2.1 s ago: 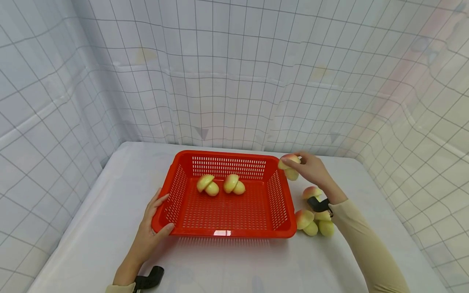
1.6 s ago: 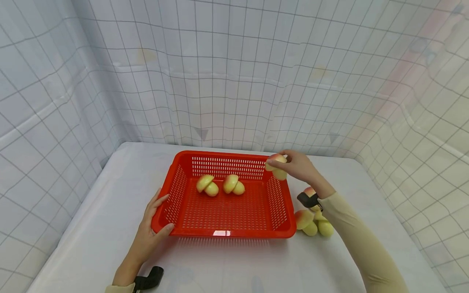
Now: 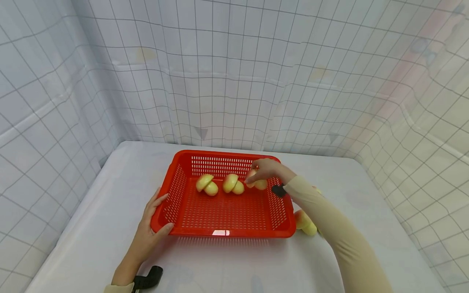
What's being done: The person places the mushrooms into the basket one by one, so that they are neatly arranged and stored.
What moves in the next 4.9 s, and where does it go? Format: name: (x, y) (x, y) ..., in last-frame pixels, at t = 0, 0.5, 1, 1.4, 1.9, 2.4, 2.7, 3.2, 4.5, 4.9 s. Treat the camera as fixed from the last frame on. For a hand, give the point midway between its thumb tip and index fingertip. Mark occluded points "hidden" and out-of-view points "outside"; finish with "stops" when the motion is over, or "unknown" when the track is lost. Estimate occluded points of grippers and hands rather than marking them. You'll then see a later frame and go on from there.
right hand: (241, 176) (240, 178) (240, 182) (240, 182) (239, 182) (240, 181) (240, 181) (243, 176) (298, 161) (302, 174)

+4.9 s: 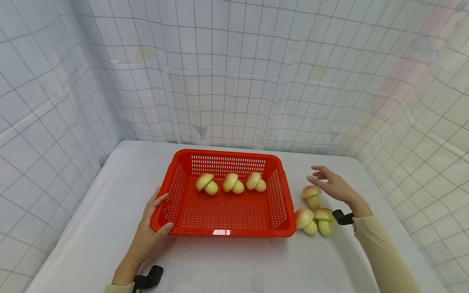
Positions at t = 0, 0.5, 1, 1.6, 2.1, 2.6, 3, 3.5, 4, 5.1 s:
yellow toy mushroom with pink cap: (311, 196) (311, 196) (311, 196) (311, 196) (311, 196) (311, 196) (312, 194) (313, 188) (313, 181) (300, 176)
right hand: (302, 173) (300, 186) (301, 188) (302, 191) (301, 191) (301, 191) (303, 189) (304, 184) (304, 178) (291, 174)

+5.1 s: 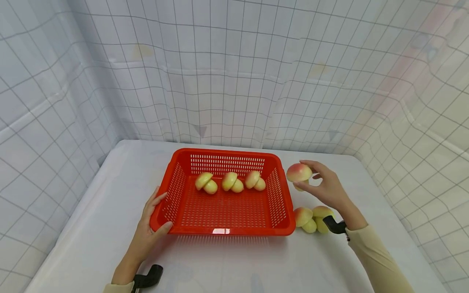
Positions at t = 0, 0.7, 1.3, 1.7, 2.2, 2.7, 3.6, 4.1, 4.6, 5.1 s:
yellow toy mushroom with pink cap: (299, 175) (281, 174) (254, 174) (235, 178) (216, 186) (207, 195) (202, 203) stops
right hand: (290, 173) (272, 173) (244, 174) (226, 178) (207, 188) (195, 196) (191, 203) stops

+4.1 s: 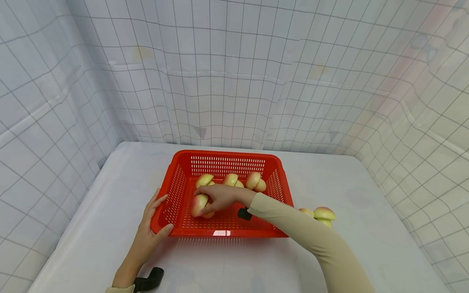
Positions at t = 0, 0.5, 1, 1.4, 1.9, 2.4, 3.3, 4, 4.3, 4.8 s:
right hand: (191, 206) (188, 205) (188, 205) (191, 204) (209, 194) (257, 168) (320, 179) (321, 204) (319, 208) (318, 210)

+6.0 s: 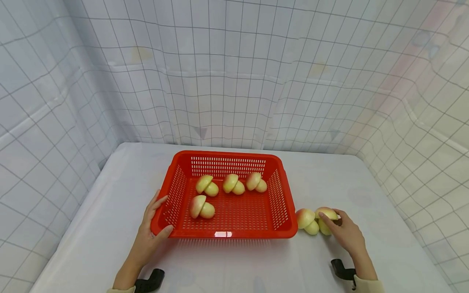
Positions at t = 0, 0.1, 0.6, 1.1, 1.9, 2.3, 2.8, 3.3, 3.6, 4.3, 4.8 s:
yellow toy mushroom with pink cap: (326, 220) (326, 220) (326, 219) (326, 219) (329, 212) (327, 209) (319, 201) (304, 194) (294, 190) (275, 183) (257, 187)
right hand: (319, 213) (320, 213) (320, 213) (321, 212) (324, 206) (322, 202) (312, 195) (296, 189) (284, 185) (262, 182) (244, 187)

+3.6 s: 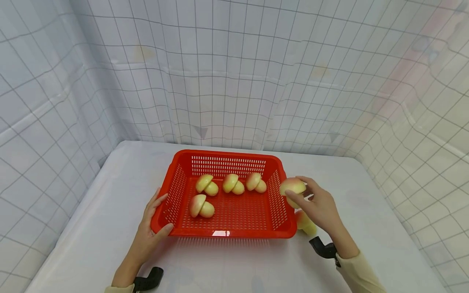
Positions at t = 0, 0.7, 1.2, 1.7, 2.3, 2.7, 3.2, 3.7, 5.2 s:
yellow toy mushroom with pink cap: (293, 190) (274, 184) (257, 187) (243, 196) (235, 204) stops
right hand: (284, 186) (262, 182) (244, 187) (230, 195) (221, 202) (220, 205) (220, 205) (223, 202) (301, 202)

